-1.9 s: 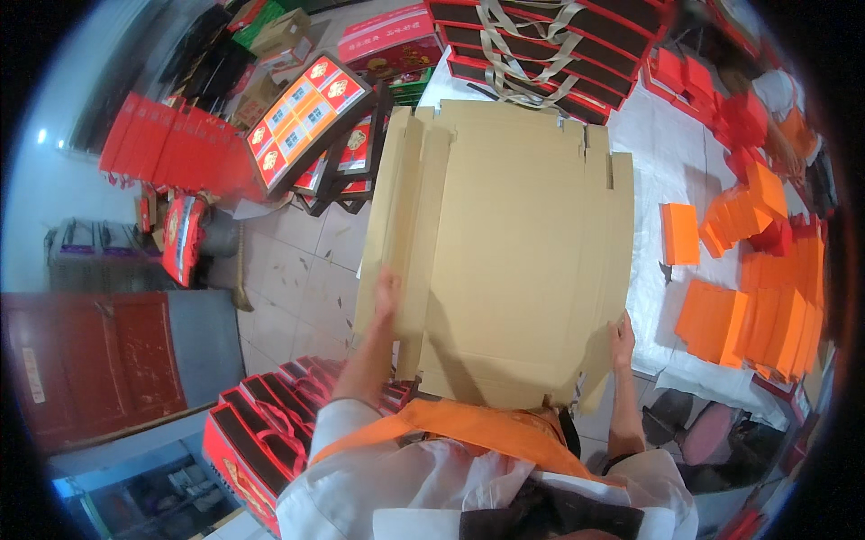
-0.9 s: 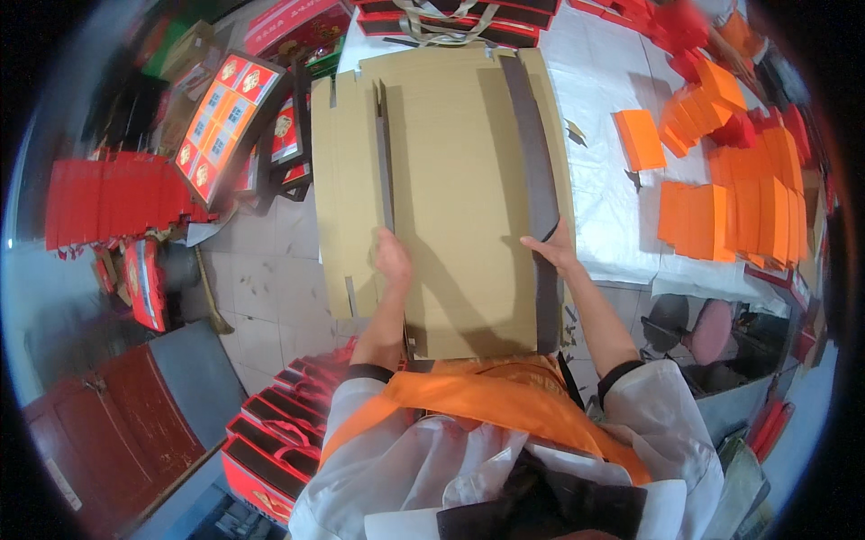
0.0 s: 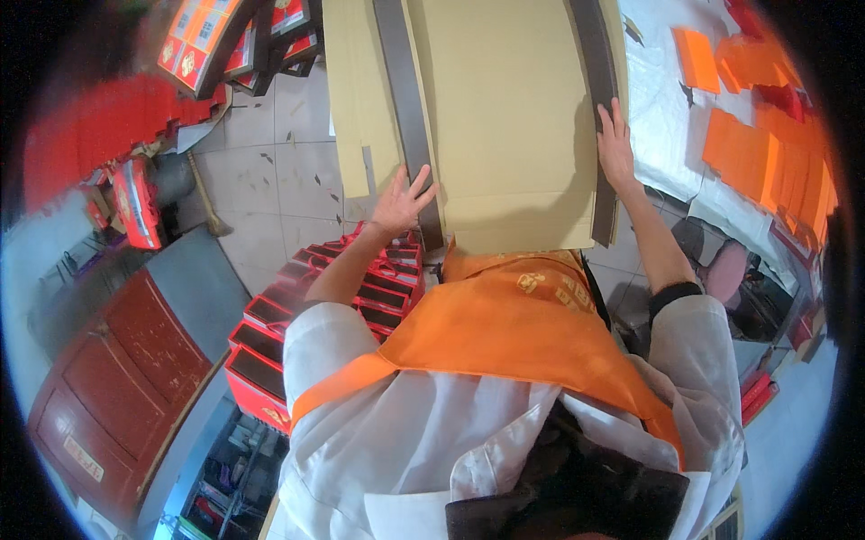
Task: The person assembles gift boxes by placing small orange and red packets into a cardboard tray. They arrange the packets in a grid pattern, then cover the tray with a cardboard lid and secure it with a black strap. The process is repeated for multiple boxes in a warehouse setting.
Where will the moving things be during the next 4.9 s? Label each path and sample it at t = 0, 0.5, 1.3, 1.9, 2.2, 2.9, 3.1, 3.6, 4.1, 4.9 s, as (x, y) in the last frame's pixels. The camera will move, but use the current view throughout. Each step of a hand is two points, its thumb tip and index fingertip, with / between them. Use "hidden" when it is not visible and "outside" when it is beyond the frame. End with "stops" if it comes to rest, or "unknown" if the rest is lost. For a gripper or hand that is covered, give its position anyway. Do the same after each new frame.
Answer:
brown cardboard tray: (507, 108) (514, 113) (513, 97) (494, 94) (496, 91) (502, 75) (493, 76) (495, 85) (505, 52) (524, 74)
left hand: (410, 208)/(434, 180) (427, 209)/(429, 194) (463, 188)/(460, 186) (525, 181)/(563, 181) (521, 179)/(562, 184) (524, 180)/(546, 174) (528, 148)/(535, 148) (494, 203)/(494, 184) (461, 196)/(457, 189) (433, 10)/(413, 0)
right hand: (605, 133)/(603, 105) (631, 219)/(607, 196) (611, 200)/(602, 185) (576, 184)/(572, 179) (579, 187)/(586, 169) (579, 214)/(567, 185) (577, 199)/(565, 169) (577, 190)/(573, 183) (600, 183)/(598, 176) (590, 2)/(601, 0)

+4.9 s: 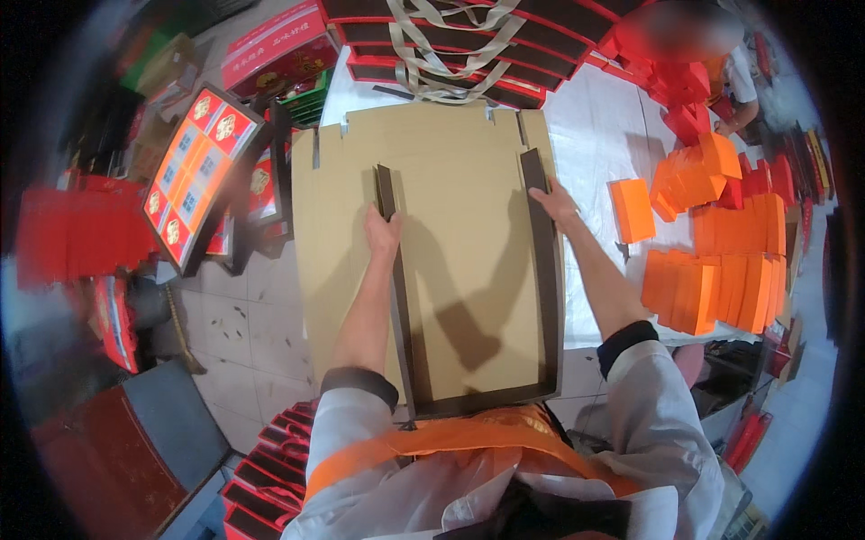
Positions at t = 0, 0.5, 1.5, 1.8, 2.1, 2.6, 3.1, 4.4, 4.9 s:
brown cardboard tray: (473, 277) (470, 303) (469, 311) (470, 310) (469, 312) (470, 313) (474, 310) (470, 268) (463, 278)
left hand: (393, 215)/(375, 201) (413, 222)/(398, 216) (392, 234)/(387, 218) (393, 255)/(395, 225) (418, 245)/(410, 212) (418, 223)/(413, 214) (444, 217)/(446, 213) (403, 321)/(392, 310) (583, 287)/(579, 268)
right hand: (535, 187)/(545, 177) (528, 202)/(533, 207) (540, 215)/(531, 204) (529, 231)/(516, 203) (527, 229)/(523, 207) (527, 212)/(524, 204) (539, 215)/(532, 201) (569, 228)/(571, 206) (665, 347)/(649, 338)

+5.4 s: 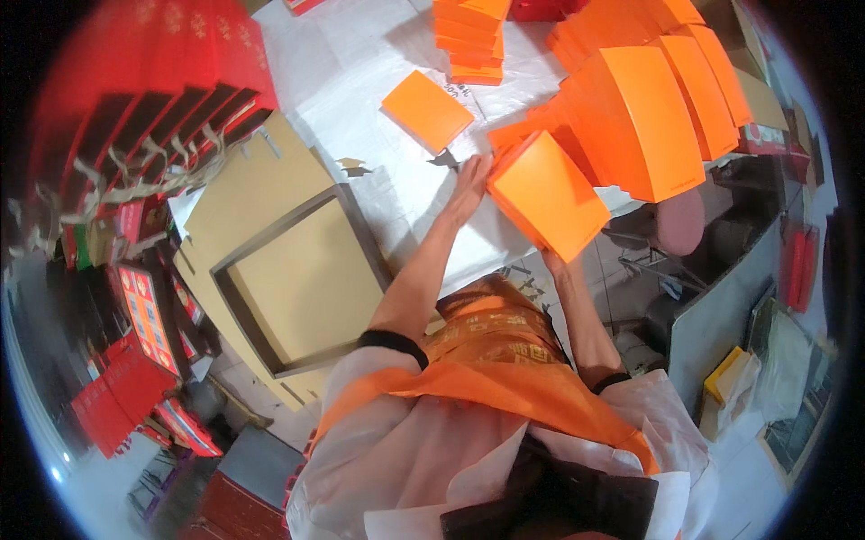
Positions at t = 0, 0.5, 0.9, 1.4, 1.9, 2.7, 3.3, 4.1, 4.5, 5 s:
small orange box: (551, 193) (380, 278) (251, 314) (262, 305) (262, 305) (262, 305) (262, 305) (260, 339) (297, 328) (311, 338)
small orange box: (520, 213) (334, 329) (257, 326) (273, 304) (281, 340) (291, 348) (328, 338) (338, 316) stops
small orange box: (510, 209) (331, 332) (264, 295) (284, 274) (284, 274) (267, 284) stops
small orange box: (499, 200) (341, 303) (347, 255) (343, 256) (333, 238) (308, 256) (301, 256) stops
left hand: (490, 158)/(494, 159) (293, 300)/(301, 286) (254, 316)/(243, 306) (320, 296)/(278, 289) (325, 345)/(289, 327) (341, 347)/(302, 334) (349, 338)/(327, 323) (294, 350)/(254, 345) (334, 336)/(295, 332) (266, 332)/(252, 333)
right hand: (582, 214)/(559, 198) (417, 287)/(393, 296) (347, 322)/(340, 333) (363, 261)/(363, 228) (348, 238)/(359, 204) (334, 240)/(341, 214) (355, 307)/(366, 283) (359, 288)/(372, 267) (365, 286)/(374, 265) (348, 251)/(365, 222)

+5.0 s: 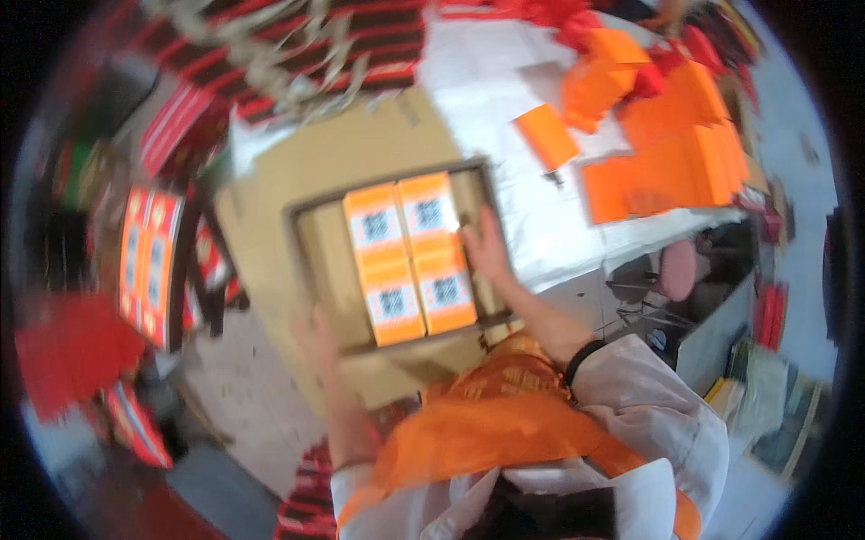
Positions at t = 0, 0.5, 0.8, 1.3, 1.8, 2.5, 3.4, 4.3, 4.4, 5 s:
brown cardboard tray: (401, 259) (419, 261) (403, 271) stops
tall stack of orange boxes: (600, 78) (600, 78) (600, 78) (584, 72) (526, 89) (486, 79) (491, 93) stops
small red box: hidden hidden hidden (622, 47) (622, 47) (622, 47) (606, 46) (618, 92) (632, 101) (538, 248)
small red box: hidden hidden hidden hidden hidden hidden (598, 69) (594, 100) (603, 108) (502, 273)
small red box: hidden hidden hidden hidden hidden hidden (596, 72) (583, 94) (591, 106) (488, 294)
small red box: hidden hidden hidden hidden hidden hidden (595, 86) (563, 101) (572, 111) (468, 283)
left hand: (319, 309)/(292, 310) (337, 340)/(323, 339) (371, 274)/(340, 271) (554, 81)/(554, 87) (501, 133)/(490, 129) (468, 156)/(455, 152) (579, 63)/(569, 62) (582, 116)/(573, 104) (592, 134)/(582, 119) (488, 322)/(476, 294)
right hand: (467, 229)/(483, 208) (490, 231)/(492, 221) (601, 131)/(596, 129) (586, 103)/(578, 101) (533, 133)/(525, 134) (604, 96)/(595, 98) (618, 71)/(609, 69) (611, 127)/(598, 121) (624, 140)/(611, 130) (541, 275)/(523, 260)

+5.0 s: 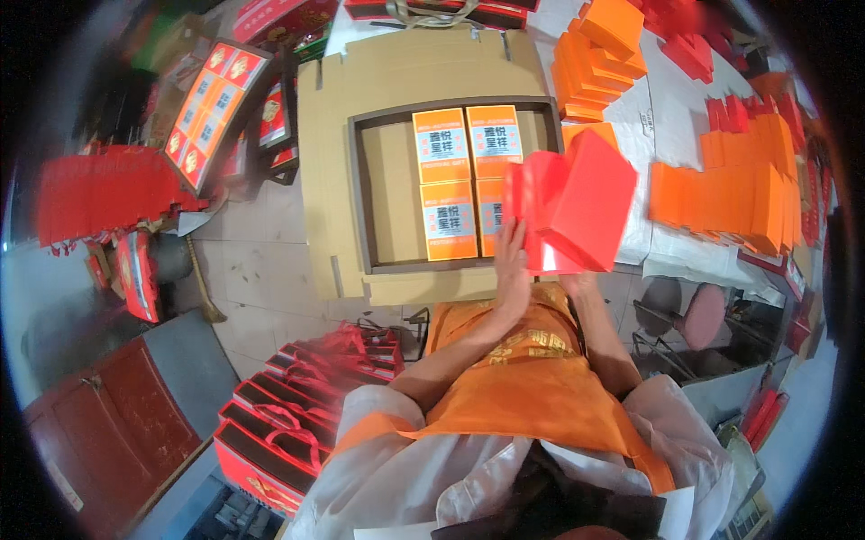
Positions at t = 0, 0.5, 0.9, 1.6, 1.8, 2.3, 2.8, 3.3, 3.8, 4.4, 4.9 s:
small red box: (592, 200) (502, 198) (511, 161) (369, 167) (391, 159) (386, 151) stops
small red box: (551, 209) (489, 259) (489, 259) (497, 222) (499, 222) (499, 199) (418, 213) (406, 272) (409, 223) (396, 221) (399, 220)
small red box: (534, 213) hidden hidden (418, 227) (418, 227) (418, 227) (418, 227) (418, 227) (476, 227) (481, 217) (510, 207)
small red box: (515, 209) hidden hidden (464, 224) (464, 224) (464, 224) (464, 224) (464, 224) (464, 224) (464, 224) (476, 222)
left hand: (523, 247)/(519, 219) (448, 250)/(441, 221) (475, 221)/(451, 174) (366, 188)/(346, 179) (387, 178)/(372, 169) (394, 187)/(378, 174) (408, 242)/(381, 217) (394, 280)/(382, 250) (385, 223)/(384, 218) (426, 264)/(428, 238) (407, 264)/(426, 250)
right hand: (586, 232)/(573, 214) (543, 207)/(556, 174) (538, 183)/(531, 139) (495, 209)/(510, 169) (484, 240)/(505, 189) (502, 207)/(523, 165) (442, 237)/(453, 206) (427, 239)/(416, 207) (507, 223)/(506, 205) (475, 255)/(492, 205) (557, 212)/(529, 202)

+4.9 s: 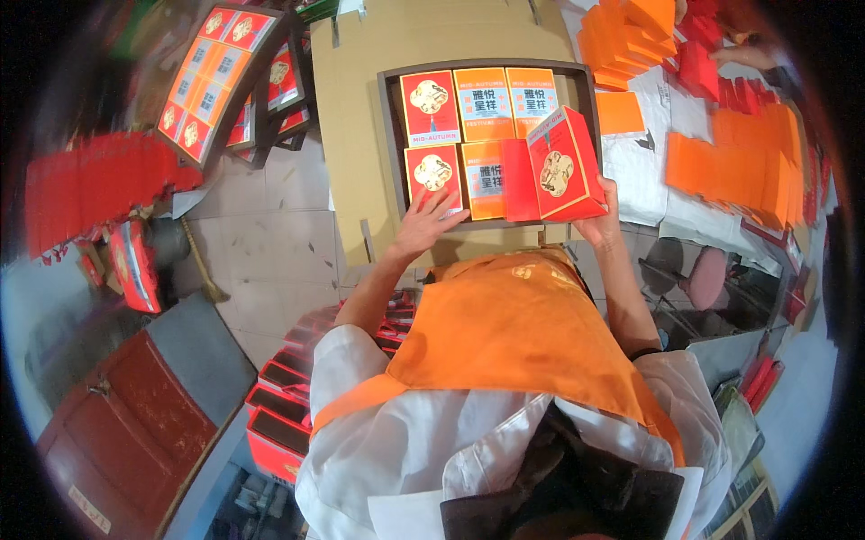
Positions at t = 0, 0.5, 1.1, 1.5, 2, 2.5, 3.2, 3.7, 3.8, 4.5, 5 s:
small orange box: (534, 100) (534, 100) (534, 100) (534, 100) (534, 100) (534, 100) (486, 102) (482, 113) stops
small red box: (564, 167) (549, 209) (554, 157) (546, 161) (603, 155) (583, 130) (539, 108) stops
small red box: (520, 180) (531, 184) (547, 191) (541, 196) (532, 169) (532, 169) (532, 169) (532, 169) (522, 168) (571, 168) (565, 199)
left hand: (443, 222)/(463, 207) (528, 178)/(514, 137) (519, 164)/(483, 132) (505, 165)/(469, 125) (557, 175)/(553, 160) (544, 133)/(534, 130) (530, 125)/(528, 119) (502, 140)/(494, 135) (491, 155)/(477, 142) (532, 193)/(548, 179) (526, 214)/(522, 194)
right hand: (601, 174)/(571, 162) (595, 182)/(557, 186) (604, 177)/(617, 138) (597, 177)/(601, 137) (612, 177)/(611, 166) (601, 138)/(611, 123) (563, 114)/(572, 101) (565, 161)/(566, 153) (526, 183)/(524, 174) (602, 184)/(575, 178) (571, 223)/(578, 201)

